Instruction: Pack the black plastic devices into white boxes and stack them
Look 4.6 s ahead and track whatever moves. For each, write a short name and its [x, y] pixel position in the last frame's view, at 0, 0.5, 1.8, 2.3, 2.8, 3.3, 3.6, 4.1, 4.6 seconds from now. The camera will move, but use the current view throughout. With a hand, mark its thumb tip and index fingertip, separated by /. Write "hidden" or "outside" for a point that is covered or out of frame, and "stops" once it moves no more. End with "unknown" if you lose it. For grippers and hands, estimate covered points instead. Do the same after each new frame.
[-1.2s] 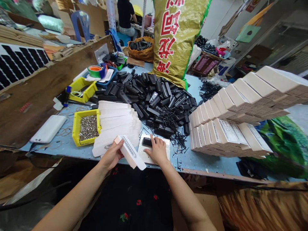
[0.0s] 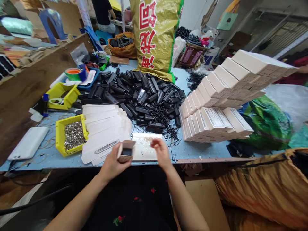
white cardboard box: [126, 151] [131, 149] [209, 123] [226, 117] stops
white cardboard box: [104, 146] [104, 146] [109, 147] [108, 151] [114, 166] [122, 160] [124, 171] [113, 174] [107, 173]
black plastic device: [127, 152] [133, 148] hidden hidden hidden hidden hidden hidden hidden
left hand: [130, 161]/[122, 144] [134, 156]/[131, 142] [120, 151]/[116, 140] [112, 151]/[112, 150] [122, 171]/[129, 161] [127, 170]/[127, 149] [133, 171]/[136, 153] [131, 166]/[121, 138] [116, 161]/[108, 146]
right hand: [153, 149]/[152, 143] [149, 142]/[150, 137] [201, 132]/[209, 121] [150, 147]/[147, 140] [126, 159]/[124, 149] [128, 167]/[130, 166] [138, 152]/[133, 145] [123, 160]/[119, 148] [138, 125]/[136, 123]

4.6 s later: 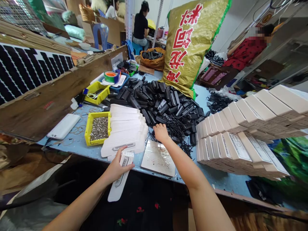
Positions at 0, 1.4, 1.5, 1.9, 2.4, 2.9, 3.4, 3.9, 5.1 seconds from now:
white cardboard box: [122, 173] [145, 155] [144, 156] [146, 162] [140, 151] [142, 151] [143, 152] [148, 158] hidden
black plastic device: hidden [181, 162] [169, 157] [145, 163] [141, 150] [143, 150] hidden hidden hidden
left hand: [133, 164]/[127, 146] [137, 149]/[140, 149] [140, 150]/[144, 150] [145, 170]/[143, 152] [143, 157]/[141, 141] [145, 156]/[145, 147] [146, 155]/[141, 135] [152, 149]/[146, 134] [237, 148]/[233, 133]
right hand: [155, 133]/[154, 131] [188, 157]/[180, 155] [179, 160]/[172, 152] [162, 158]/[155, 147] [152, 140]/[152, 137] [150, 146]/[148, 142] [147, 148]/[143, 143] [141, 171]/[157, 146] unknown

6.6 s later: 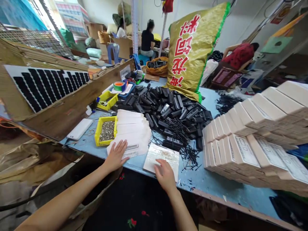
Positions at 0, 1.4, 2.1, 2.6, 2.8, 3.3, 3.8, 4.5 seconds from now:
white cardboard box: [128, 148] [128, 148] [128, 148] [133, 146] [132, 146] [146, 171] [140, 167] [144, 169]
black plastic device: hidden [169, 159] [167, 155] [176, 161] stops
left hand: [128, 156]/[129, 144] [148, 151]/[148, 151] [157, 157]/[153, 156] [133, 154]/[133, 147] [132, 151]/[132, 144] [150, 166]/[152, 164] [146, 178]/[148, 155] [155, 174]/[154, 146]
right hand: [156, 167]/[155, 160] [176, 148]/[175, 148] [180, 148]/[178, 151] [172, 156]/[173, 158] [182, 154]/[186, 156] [152, 161]/[155, 148] [150, 169]/[152, 171] [155, 164]/[151, 154]

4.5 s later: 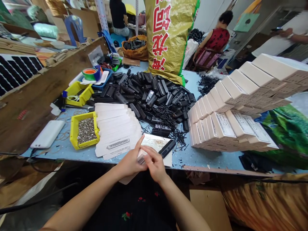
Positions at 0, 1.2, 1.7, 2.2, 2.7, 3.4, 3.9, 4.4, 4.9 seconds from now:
white cardboard box: [135, 165] [133, 149] [135, 146] [136, 147] [140, 150] [268, 130] stops
black plastic device: [167, 149] [133, 151] [137, 145] hidden hidden hidden hidden hidden hidden
black plastic device: [160, 133] [160, 133] [160, 133] [160, 133] [160, 133] [160, 133] [158, 131] [147, 123] [159, 142]
left hand: [148, 164]/[144, 137] [137, 155]/[132, 142] [140, 152]/[137, 133] [141, 152]/[136, 134] [140, 144]/[132, 130] [117, 148]/[118, 141] [92, 137]/[92, 133] [96, 134]/[97, 134] [144, 148]/[142, 147]
right hand: [146, 156]/[141, 146] [161, 135]/[160, 132] [157, 132]/[154, 132] [137, 145]/[134, 138] [131, 163]/[139, 138] [207, 142]/[209, 137] [157, 130]/[154, 127] [151, 122]/[152, 118] [172, 131]/[171, 133]

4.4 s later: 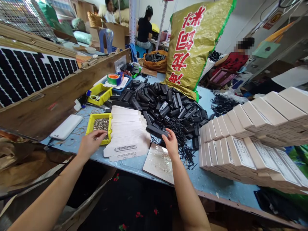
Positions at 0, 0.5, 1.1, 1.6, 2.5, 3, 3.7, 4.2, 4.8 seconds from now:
white cardboard box: [125, 148] [125, 148] [125, 148] [127, 147] [143, 167] [142, 181] [138, 164] [140, 159] [143, 153]
black plastic device: [158, 132] [170, 155] [168, 157] [168, 164] [176, 163] [176, 163] [172, 163] [166, 157] [144, 152]
left hand: [111, 135]/[110, 135] [154, 158]/[151, 156] [155, 159]/[150, 159] [134, 158]/[135, 149] [141, 180]/[147, 158] [150, 182]/[155, 161] [137, 150]/[137, 143] unknown
right hand: [163, 133]/[164, 128] [186, 147]/[185, 149] [182, 148]/[184, 151] [167, 160]/[169, 163] [143, 167]/[146, 164] [162, 164]/[155, 153] [172, 168]/[165, 161] [157, 163]/[164, 148] [162, 144]/[161, 140]

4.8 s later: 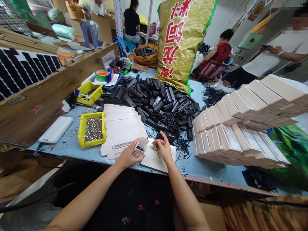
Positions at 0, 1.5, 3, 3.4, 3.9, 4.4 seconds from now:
white cardboard box: [140, 149] [143, 149] hidden [282, 146] stops
white cardboard box: [120, 145] [120, 145] [124, 144] [126, 155] [136, 172] [135, 167]
left hand: [143, 155]/[140, 139] [142, 154]/[142, 145] [120, 150]/[121, 142] [127, 158]/[131, 153] [141, 170]/[150, 164] [144, 175]/[148, 157]
right hand: [157, 139]/[156, 134] [147, 152]/[148, 146] unknown

